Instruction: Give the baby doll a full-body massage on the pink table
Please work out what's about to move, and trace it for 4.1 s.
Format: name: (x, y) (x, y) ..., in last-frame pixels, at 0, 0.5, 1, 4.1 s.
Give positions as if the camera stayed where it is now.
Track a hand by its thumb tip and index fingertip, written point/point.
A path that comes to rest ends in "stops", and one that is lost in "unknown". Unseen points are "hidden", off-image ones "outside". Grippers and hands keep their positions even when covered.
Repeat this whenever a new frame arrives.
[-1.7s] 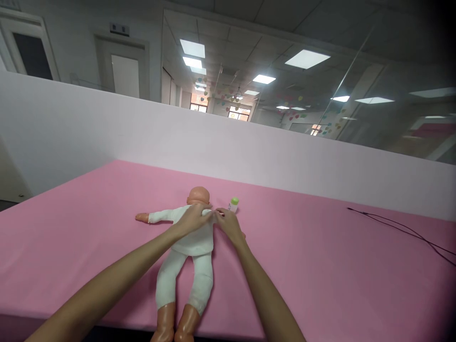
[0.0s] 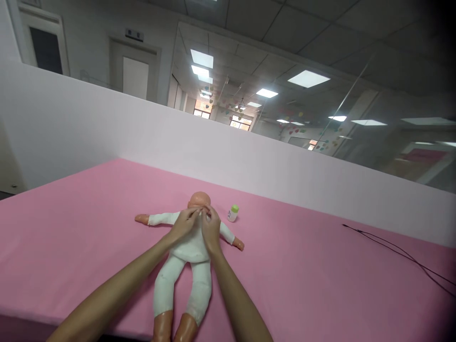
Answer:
left hand: (201, 209)/(207, 209) (189, 220)/(190, 222) (191, 225)/(192, 230) (191, 221)/(191, 226)
right hand: (206, 209)/(203, 201) (203, 222)/(199, 224) (199, 227)/(195, 227) unknown

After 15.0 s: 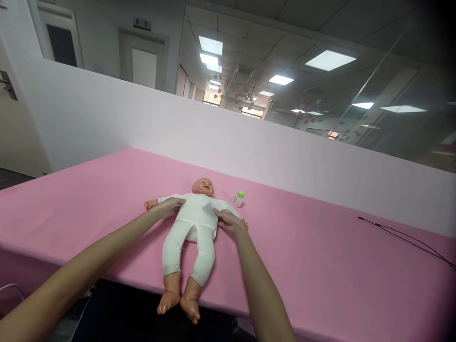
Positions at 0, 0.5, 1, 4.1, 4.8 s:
left hand: (189, 203)/(183, 205) (194, 205)/(193, 196) (234, 186)/(235, 192) (221, 186)/(226, 176) (205, 181)/(204, 185)
right hand: (213, 208)/(216, 213) (207, 205)/(207, 201) (240, 193)/(237, 195) (194, 176)/(193, 188) (212, 184)/(209, 186)

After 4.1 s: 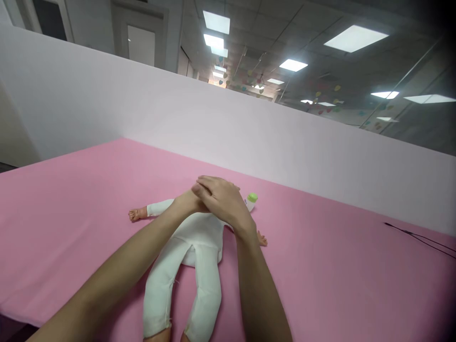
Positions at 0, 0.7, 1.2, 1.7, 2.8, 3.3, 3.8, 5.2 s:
left hand: (230, 192)/(237, 177) (208, 180)/(206, 184) (203, 176)/(202, 190) (202, 179)/(200, 190) (204, 192)/(208, 181) (204, 192)/(209, 181) (207, 189)/(209, 181) (155, 208)/(146, 205)
right hand: (191, 180)/(191, 195) (216, 185)/(212, 187) unknown

